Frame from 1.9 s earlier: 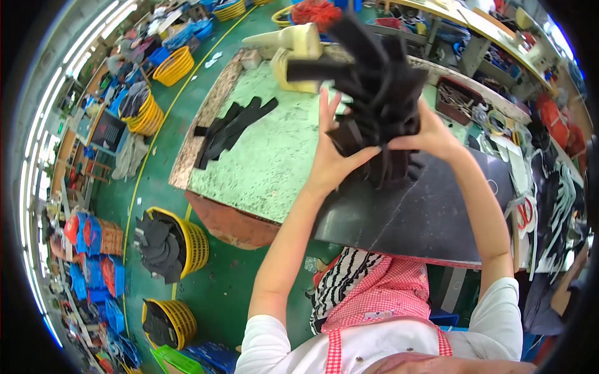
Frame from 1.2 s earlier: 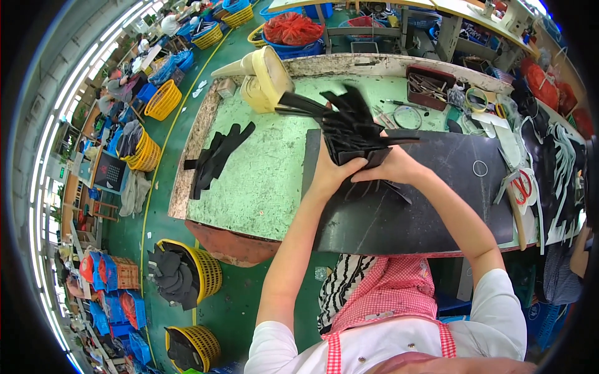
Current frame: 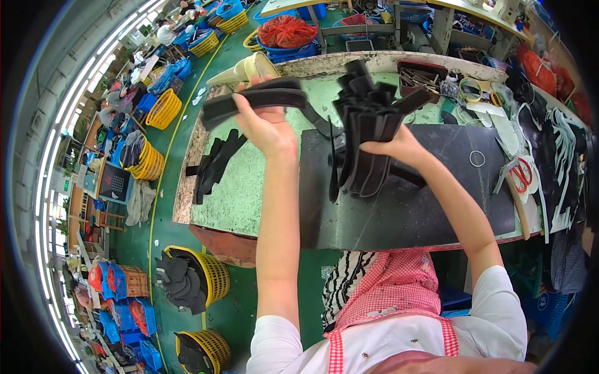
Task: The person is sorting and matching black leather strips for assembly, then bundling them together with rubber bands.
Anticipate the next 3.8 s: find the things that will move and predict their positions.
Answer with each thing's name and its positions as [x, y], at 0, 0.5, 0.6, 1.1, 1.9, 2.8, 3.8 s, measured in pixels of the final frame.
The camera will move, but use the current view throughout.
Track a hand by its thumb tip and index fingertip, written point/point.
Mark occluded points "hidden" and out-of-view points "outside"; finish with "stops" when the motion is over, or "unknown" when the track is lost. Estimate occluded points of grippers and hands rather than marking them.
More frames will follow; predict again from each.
large bundle of stitched black leather strips: [370, 131] [383, 116] [382, 112] [395, 109] [439, 97] [361, 140] [375, 147]
small handful of stitched black leather strips: [255, 99] [304, 142] [320, 137] [332, 168] [334, 169] hidden hidden
left hand: [239, 95]/[241, 83] [307, 126]/[314, 124] [336, 160]/[323, 144] [341, 159]/[343, 151] [344, 184]/[341, 173] [339, 132]/[346, 120] [389, 163]/[375, 136]
right hand: [363, 150]/[361, 122] [374, 127]/[372, 106] [374, 124]/[373, 105] [404, 99]/[396, 92] [461, 86]/[441, 81] [366, 170]/[360, 138] [384, 107]/[376, 109]

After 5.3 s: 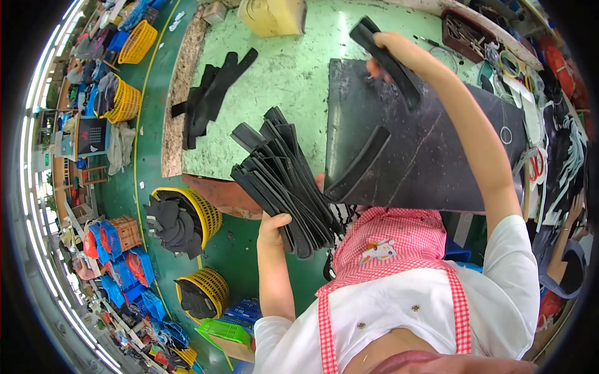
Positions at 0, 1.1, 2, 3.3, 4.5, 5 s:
large bundle of stitched black leather strips: [285, 187] [360, 172] [374, 222] [385, 189] [421, 179] [429, 191]
white rubber band: [506, 136] [506, 136] [506, 136] [467, 142] [459, 206] [468, 207]
left hand: [292, 219]/[307, 174] [375, 213]/[365, 173] [358, 268]/[380, 228] [382, 228]/[400, 181] [432, 212]/[430, 174] [384, 168]/[381, 131]
right hand: [374, 45]/[367, 56] [385, 149]/[383, 155] [444, 87]/[427, 98] [469, 132]/[464, 130] [414, 195]/[415, 147] [430, 189]/[420, 155]

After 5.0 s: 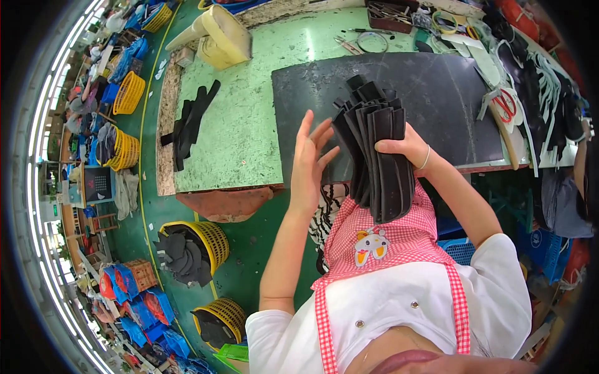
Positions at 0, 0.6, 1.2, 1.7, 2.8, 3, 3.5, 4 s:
large bundle of stitched black leather strips: [379, 154] [381, 232] [377, 233] [387, 209] [419, 169] [470, 107] hidden hidden
small stack of flat black leather pieces: [189, 122] [189, 122] [189, 122] [189, 122] [189, 122] [189, 122] [199, 118] [206, 124]
white rubber band: [426, 157] [401, 191] [408, 194] [353, 159] [422, 208] [482, 107] hidden hidden
left hand: [312, 136]/[317, 114] [387, 192]/[404, 179] [390, 184]/[392, 180] [311, 119]/[300, 154] [349, 193]/[354, 172] [246, 141]/[245, 127] [203, 133]/[175, 134] [209, 134]/[189, 142]
right hand: [374, 149]/[363, 126] [363, 244]/[347, 215] [360, 247]/[334, 210] [385, 227]/[360, 197] [436, 184]/[410, 166] [502, 99]/[486, 93] [507, 66]/[509, 59] [259, 106]/[256, 108]

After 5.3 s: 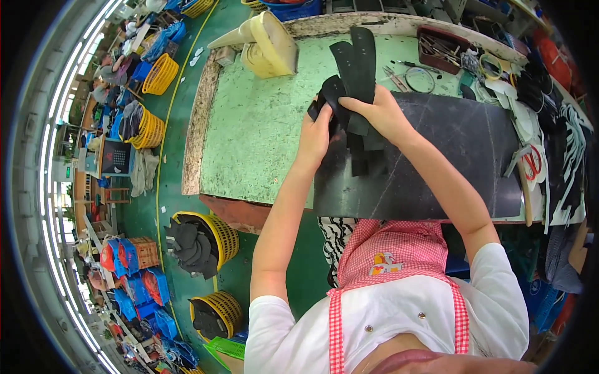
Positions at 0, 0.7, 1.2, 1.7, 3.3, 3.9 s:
small stack of flat black leather pieces: [351, 98] [359, 133] [361, 124] [359, 136] [393, 253] [389, 199]
left hand: [331, 100]/[338, 102] [329, 117]/[339, 108] [338, 122]/[347, 112] [324, 119]/[354, 109] [394, 256]/[405, 243] [388, 238]/[403, 229]
right hand: [345, 100]/[345, 94] [363, 117]/[355, 120] [359, 131]/[366, 109] [351, 149]/[356, 128] [393, 227]/[381, 211] [503, 98]/[500, 92]

